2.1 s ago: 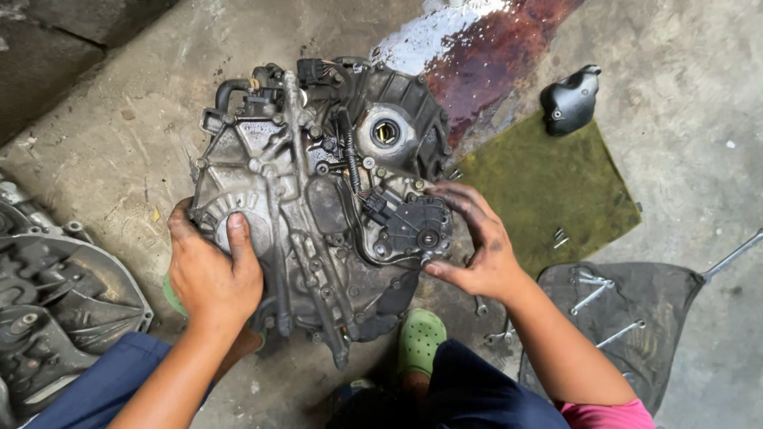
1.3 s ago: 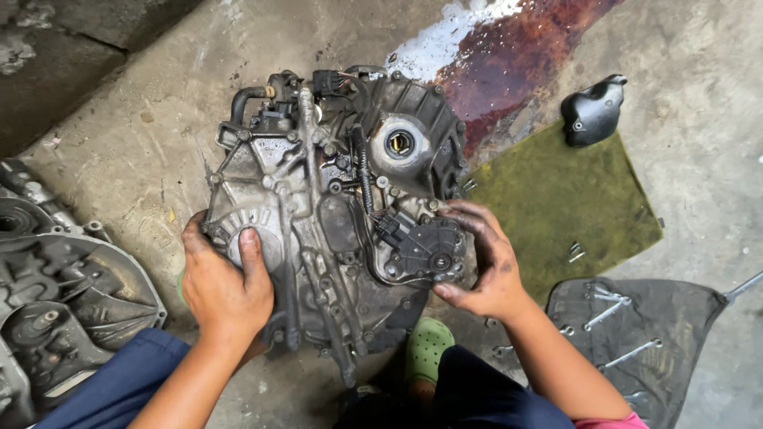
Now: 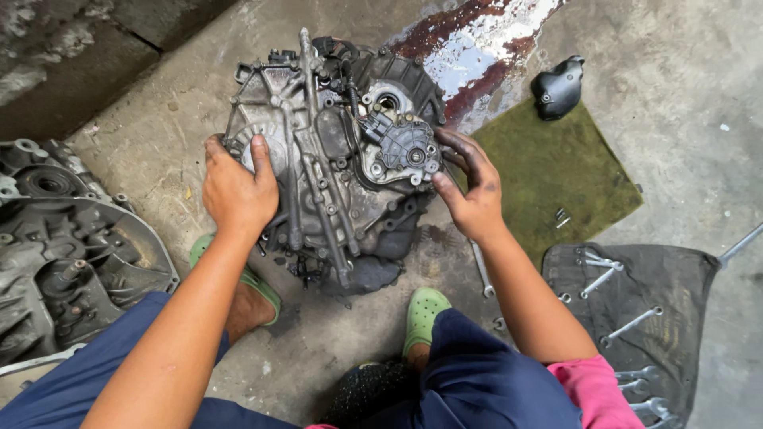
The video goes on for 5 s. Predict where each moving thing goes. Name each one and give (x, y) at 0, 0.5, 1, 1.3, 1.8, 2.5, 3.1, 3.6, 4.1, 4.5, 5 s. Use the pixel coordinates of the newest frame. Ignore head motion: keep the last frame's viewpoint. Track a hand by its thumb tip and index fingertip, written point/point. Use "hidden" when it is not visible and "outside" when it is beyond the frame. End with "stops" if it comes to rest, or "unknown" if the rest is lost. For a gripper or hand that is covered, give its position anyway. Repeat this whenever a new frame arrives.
gray metal transmission assembly: (334, 161) (335, 158) (328, 155) (310, 148) (284, 133) (297, 128) (286, 138) (291, 138) (288, 148) (278, 177) (270, 180)
left hand: (259, 138)/(208, 136) (250, 158)/(213, 149) (238, 214)/(229, 193) (216, 203)/(221, 187) (146, 137)/(158, 134) (213, 197)/(164, 189) (260, 203)/(162, 187) (250, 196)/(166, 186) (241, 199)/(157, 185) (222, 232)/(147, 204) (222, 224)/(146, 198)
right hand: (437, 176)/(443, 138) (423, 144)/(417, 107) (416, 152)/(394, 110) (410, 165)/(400, 127) (339, 188)/(357, 143) (405, 116)/(372, 121) (353, 53)/(356, 51) (366, 63)/(375, 58) (367, 80)/(377, 67) (382, 128)/(387, 114) (357, 210)/(364, 199)

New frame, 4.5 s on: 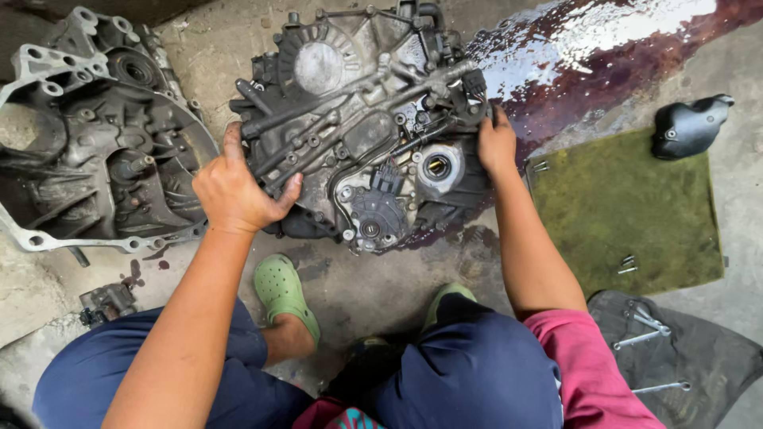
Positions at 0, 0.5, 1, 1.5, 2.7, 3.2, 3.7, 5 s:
silver combination wrench: hidden hidden (531, 377) hidden (574, 356) (442, 237) (446, 221) (424, 238)
left hand: (296, 174)/(234, 124) (299, 166)/(235, 117) (305, 160)/(235, 109) (284, 122)/(254, 131) (277, 120)/(257, 148) stops
right hand: (485, 108)/(494, 94) (446, 198)/(457, 188) (420, 206)/(433, 189) (511, 188)/(530, 175) (556, 312)/(582, 316) (455, 200)/(452, 189) (433, 209)/(437, 205) (423, 222)/(431, 211)

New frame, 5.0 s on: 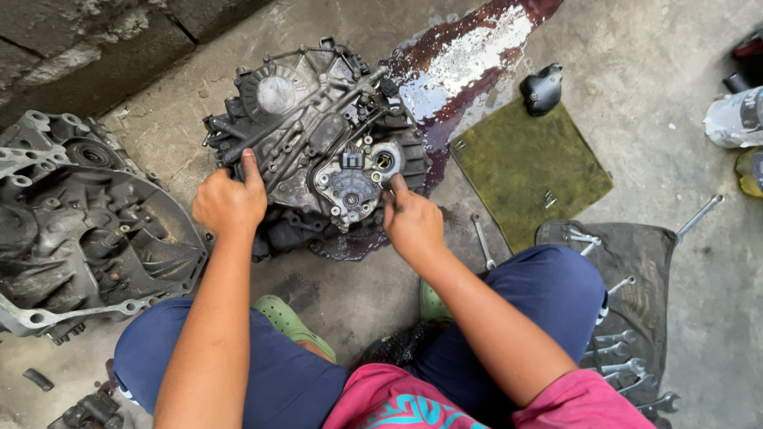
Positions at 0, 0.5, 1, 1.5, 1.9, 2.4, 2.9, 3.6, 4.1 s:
silver combination wrench: (393, 198) (393, 194) (408, 182) (436, 193) (441, 181) (444, 173) (443, 124) (437, 167) (412, 169)
left hand: (250, 153)/(234, 182) (249, 153)/(235, 180) (256, 149)/(244, 177) (416, 206)/(423, 183) (422, 181)/(412, 185) (427, 169)/(418, 176) (427, 126)/(415, 117) (404, 209)/(412, 143) (264, 144)/(237, 167)
right hand: (387, 194)/(390, 184) (391, 201)/(385, 186) (398, 181)/(398, 172) (489, 169)/(460, 165) (483, 168)/(450, 164) (481, 146)/(448, 149) (438, 85)/(435, 97) (429, 130)/(407, 146) (399, 161)/(399, 156)

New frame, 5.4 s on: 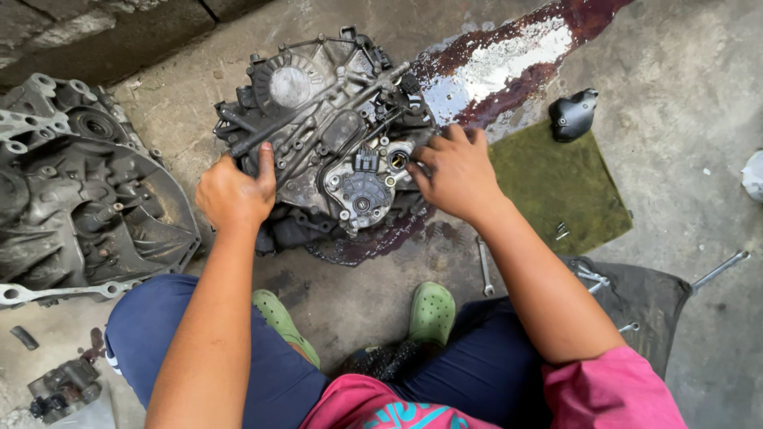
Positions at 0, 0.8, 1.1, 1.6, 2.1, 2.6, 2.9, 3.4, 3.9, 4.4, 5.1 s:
silver combination wrench: (420, 163) (399, 217) (412, 208) (429, 181) (407, 219) (428, 183) (403, 217) (409, 212) (429, 162) (406, 213) (429, 178)
right hand: (412, 168)/(420, 158) (395, 201)/(393, 212) (401, 200)/(405, 198) (423, 184)/(426, 183) (393, 192)/(390, 201) (423, 183)/(428, 173) (392, 191)/(394, 196) (394, 187)/(393, 189) (427, 169)/(428, 150) (398, 194)/(396, 202) (420, 180)/(423, 167)

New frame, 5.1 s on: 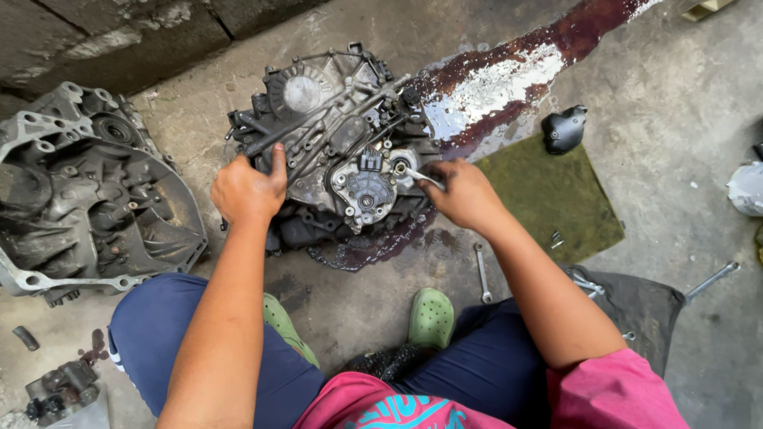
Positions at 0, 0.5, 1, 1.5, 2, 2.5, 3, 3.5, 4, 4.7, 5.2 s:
silver combination wrench: (429, 181) (403, 217) (419, 164) (411, 216) (402, 218) (420, 165) (437, 193) (403, 217) (420, 160) (421, 191) (415, 150)
right hand: (420, 182)/(424, 171) (399, 196)/(400, 209) (409, 176)/(412, 157) (401, 191)/(400, 198) (399, 189)/(395, 193) (405, 175)/(418, 161) (426, 193)/(431, 187) (397, 189)/(395, 202) (412, 171)/(420, 153) (411, 186)/(420, 180) (405, 161)/(409, 143)

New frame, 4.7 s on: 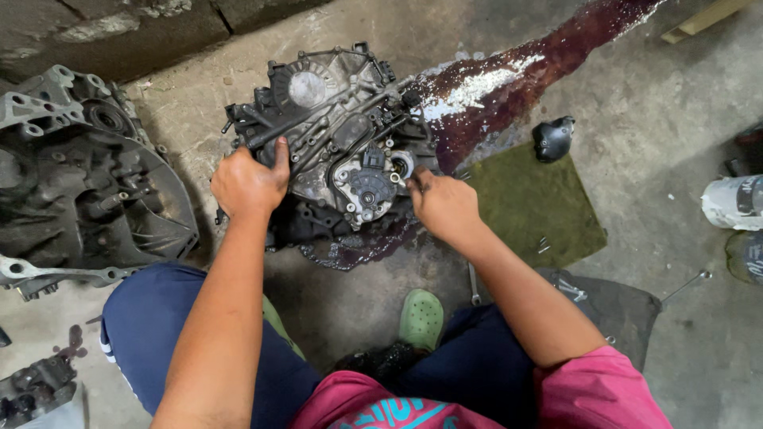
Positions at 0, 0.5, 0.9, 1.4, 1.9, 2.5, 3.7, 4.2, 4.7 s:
silver combination wrench: (420, 191) (416, 151) (426, 197) (405, 220) (421, 161) (411, 212) (412, 217) (414, 154) (411, 216)
right hand: (410, 186)/(419, 181) (405, 161)/(410, 143) (417, 188)/(422, 187) (400, 192)/(393, 199) (410, 173)/(417, 153) (404, 195)/(403, 200) (402, 187)/(401, 202) (406, 167)/(411, 155) (406, 198)/(406, 205)

